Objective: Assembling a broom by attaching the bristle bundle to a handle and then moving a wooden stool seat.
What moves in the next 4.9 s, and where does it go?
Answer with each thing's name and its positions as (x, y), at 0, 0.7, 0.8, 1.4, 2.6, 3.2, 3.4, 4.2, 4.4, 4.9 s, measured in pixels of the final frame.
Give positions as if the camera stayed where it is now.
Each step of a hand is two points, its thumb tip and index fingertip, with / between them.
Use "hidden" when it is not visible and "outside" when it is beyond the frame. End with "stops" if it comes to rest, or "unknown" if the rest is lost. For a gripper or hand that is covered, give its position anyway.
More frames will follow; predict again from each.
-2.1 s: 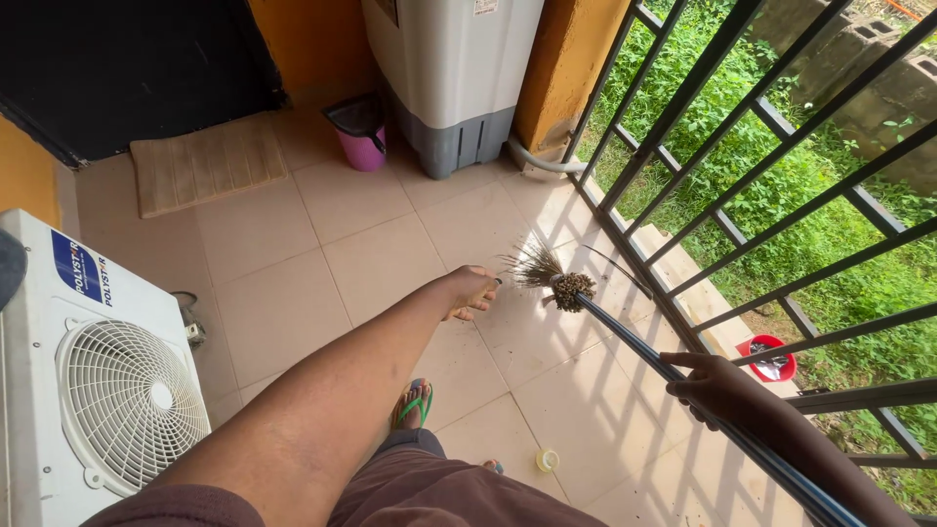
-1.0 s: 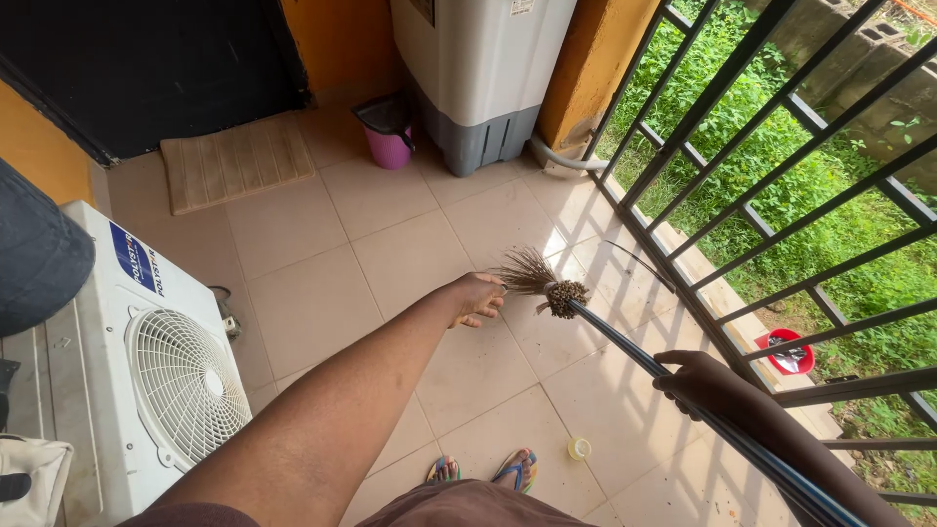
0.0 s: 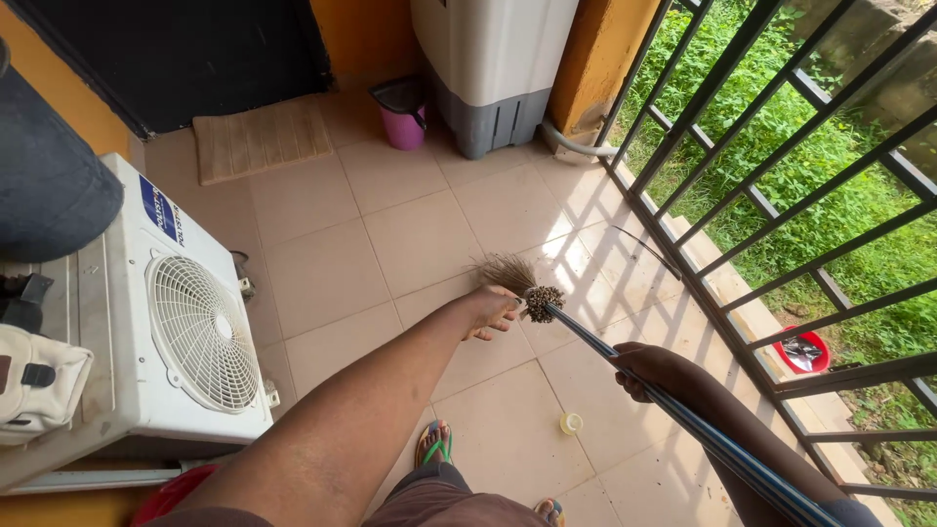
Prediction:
long-handled straw broom: (597, 346) (719, 341) (693, 344) (676, 383) (655, 380) (728, 335) (703, 333) (756, 356) (747, 341) (623, 339)
left hand: (519, 304)/(519, 302) (572, 330)/(566, 324) (573, 329)/(569, 323) (565, 321)/(560, 317) (563, 326)/(557, 322) (581, 329)/(575, 323) (581, 328)/(575, 323) (567, 328)/(561, 321) (567, 325)/(561, 319) (572, 308)/(566, 304)
right hand: (613, 354)/(609, 360) (743, 350)/(730, 348) (724, 366)/(704, 352) (709, 415)/(688, 386) (679, 403)/(663, 376) (756, 361)/(739, 337) (728, 363)/(708, 332) (779, 381)/(765, 362) (784, 378)/(767, 350) (628, 349)/(617, 329)

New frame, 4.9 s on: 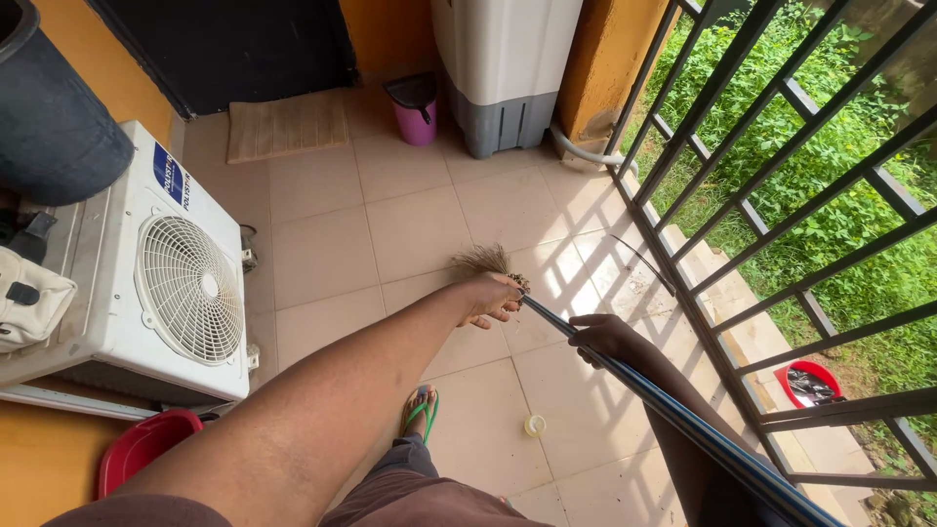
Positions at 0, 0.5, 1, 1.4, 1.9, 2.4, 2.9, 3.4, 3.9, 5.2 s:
long-handled straw broom: (571, 332) (685, 367) (596, 306) (562, 298) (626, 323) (586, 255) (650, 299) (665, 324) (572, 344) (603, 349)
left hand: (519, 295)/(519, 293) (511, 282)/(514, 283) (513, 260)/(517, 262) (513, 245)/(519, 249) (512, 251)/(518, 254) (509, 234)/(512, 238) (508, 225)/(510, 229) (521, 232)/(523, 235) (496, 233)/(500, 235) (484, 262)/(488, 266)
right hand: (572, 341)/(570, 323) (693, 381)/(696, 369) (608, 334)/(608, 311) (560, 309)/(568, 300) (629, 336)/(633, 346) (601, 273)/(602, 270) (669, 311)/(663, 315) (689, 348)/(687, 343) (585, 369)/(587, 353) (617, 374)/(617, 359)

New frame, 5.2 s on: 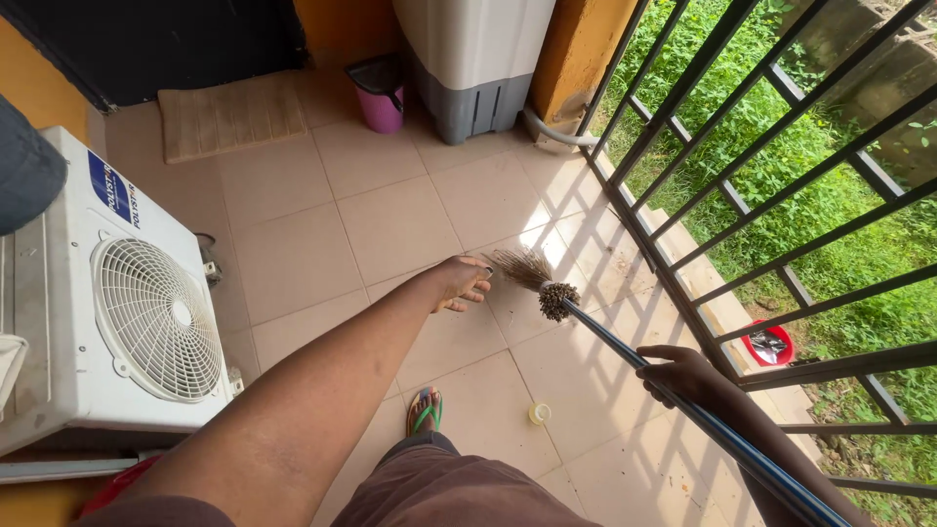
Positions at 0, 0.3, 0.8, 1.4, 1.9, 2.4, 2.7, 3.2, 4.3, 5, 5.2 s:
long-handled straw broom: (622, 350) (606, 362) (561, 438) (575, 394) (469, 478) (544, 429) (484, 473) (494, 453) (546, 401) (605, 359) (568, 366)
left hand: (490, 273)/(492, 273) (510, 314)/(508, 311) (489, 378)/(487, 368) (429, 381)/(430, 375) (413, 388)/(413, 378) (388, 412)/(390, 405) (380, 421)/(383, 412) (346, 441)/(352, 430) (399, 391)/(401, 386) (439, 362)/(439, 359) (452, 356)/(452, 350)
right hand: (642, 376)/(636, 356) (635, 399)/(620, 364) (588, 466)/(569, 433) (619, 428)/(603, 394) (499, 504)/(474, 470) (558, 451)/(545, 418) (517, 505)/(498, 463) (521, 478)/(509, 447) (561, 416)/(557, 396) (633, 388)/(618, 358) (581, 385)/(566, 358)

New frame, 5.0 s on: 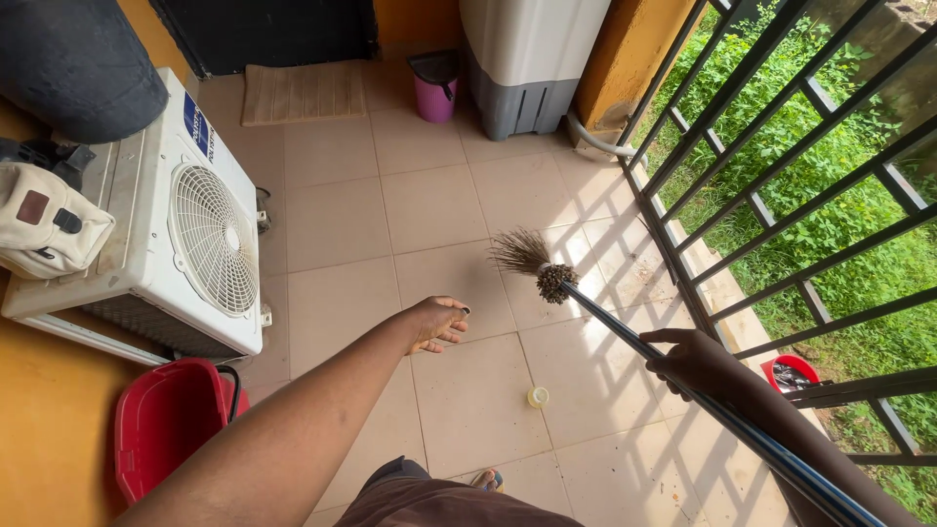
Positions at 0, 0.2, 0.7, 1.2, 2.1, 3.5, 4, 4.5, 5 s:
long-handled straw broom: (627, 335) (589, 337) (651, 330) (625, 274) (656, 291) (694, 292) (708, 290) (818, 259) outside
left hand: (468, 312)/(469, 313) (481, 309)/(481, 307) (467, 270)/(467, 270) (487, 240)/(490, 245) (470, 223)/(475, 226) (557, 239)/(559, 240) (653, 265)/(668, 255) (815, 265)/(824, 248) outside
right hand: (650, 365)/(640, 338) (599, 355)/(589, 331) (661, 342)/(658, 330) (634, 301)/(630, 275) (669, 310)/(671, 296) (708, 312)/(698, 299) (693, 280)/(673, 275) (730, 254)/(722, 237) (753, 236)/(746, 242)

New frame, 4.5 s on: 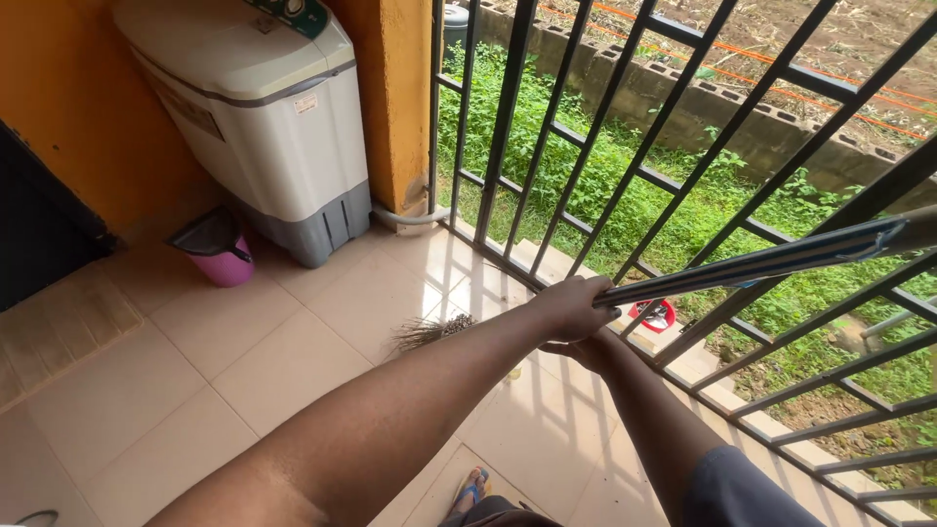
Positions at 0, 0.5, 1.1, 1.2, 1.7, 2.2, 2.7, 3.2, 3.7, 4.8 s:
long-handled straw broom: (615, 297) (684, 257) (635, 222) (651, 225) (677, 346) outside outside outside outside outside
left hand: (618, 312)/(614, 292) (695, 271)/(694, 250) (846, 47)/(850, 36) (849, 5)/(853, 12) (758, 122)/(728, 161) (669, 419)/(650, 429) (629, 460)/(592, 471) (642, 386)/(603, 413) outside outside
right hand: (558, 317)/(545, 302) (565, 294)/(562, 295) (622, 230)/(613, 241) (632, 229)/(631, 245) (650, 414)/(652, 434) outside outside outside outside outside

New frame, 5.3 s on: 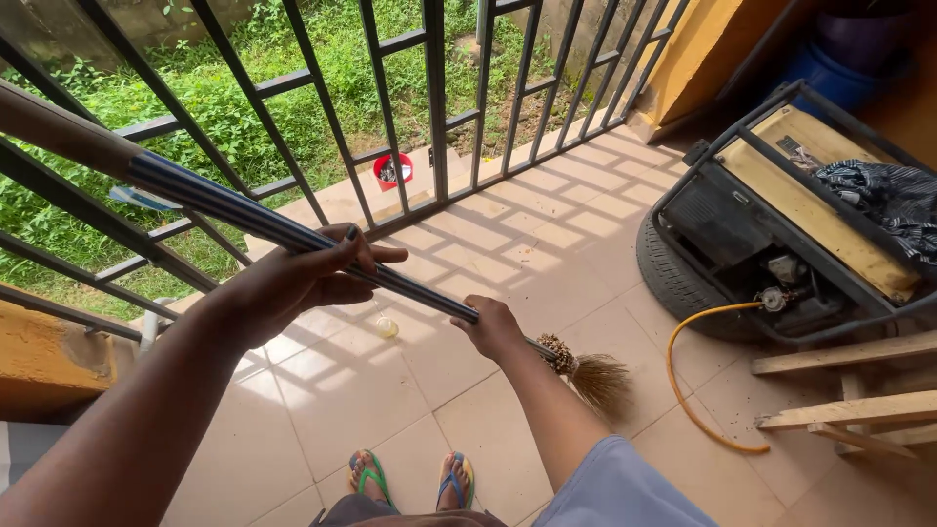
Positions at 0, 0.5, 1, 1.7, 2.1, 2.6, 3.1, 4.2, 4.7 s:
long-handled straw broom: (439, 302) (485, 347) (586, 378) (679, 352) (636, 294) (617, 248) (635, 222) (659, 207) (645, 182)
left hand: (355, 237)/(369, 269) (399, 268)/(401, 298) (522, 296)/(514, 325) (679, 289)/(677, 326) (655, 204)/(651, 247) (586, 62)/(577, 124) (662, 139)/(648, 144) (720, 117)/(707, 107) (694, 99)/(676, 119)
right hand: (456, 317)/(466, 316) (508, 361)/(517, 359) (606, 406)/(618, 406) (686, 381)/(698, 375) (622, 323)/(631, 328) (588, 273)/(603, 284) (595, 244)/(616, 252) (613, 220)/(623, 237) (607, 197)/(613, 201)

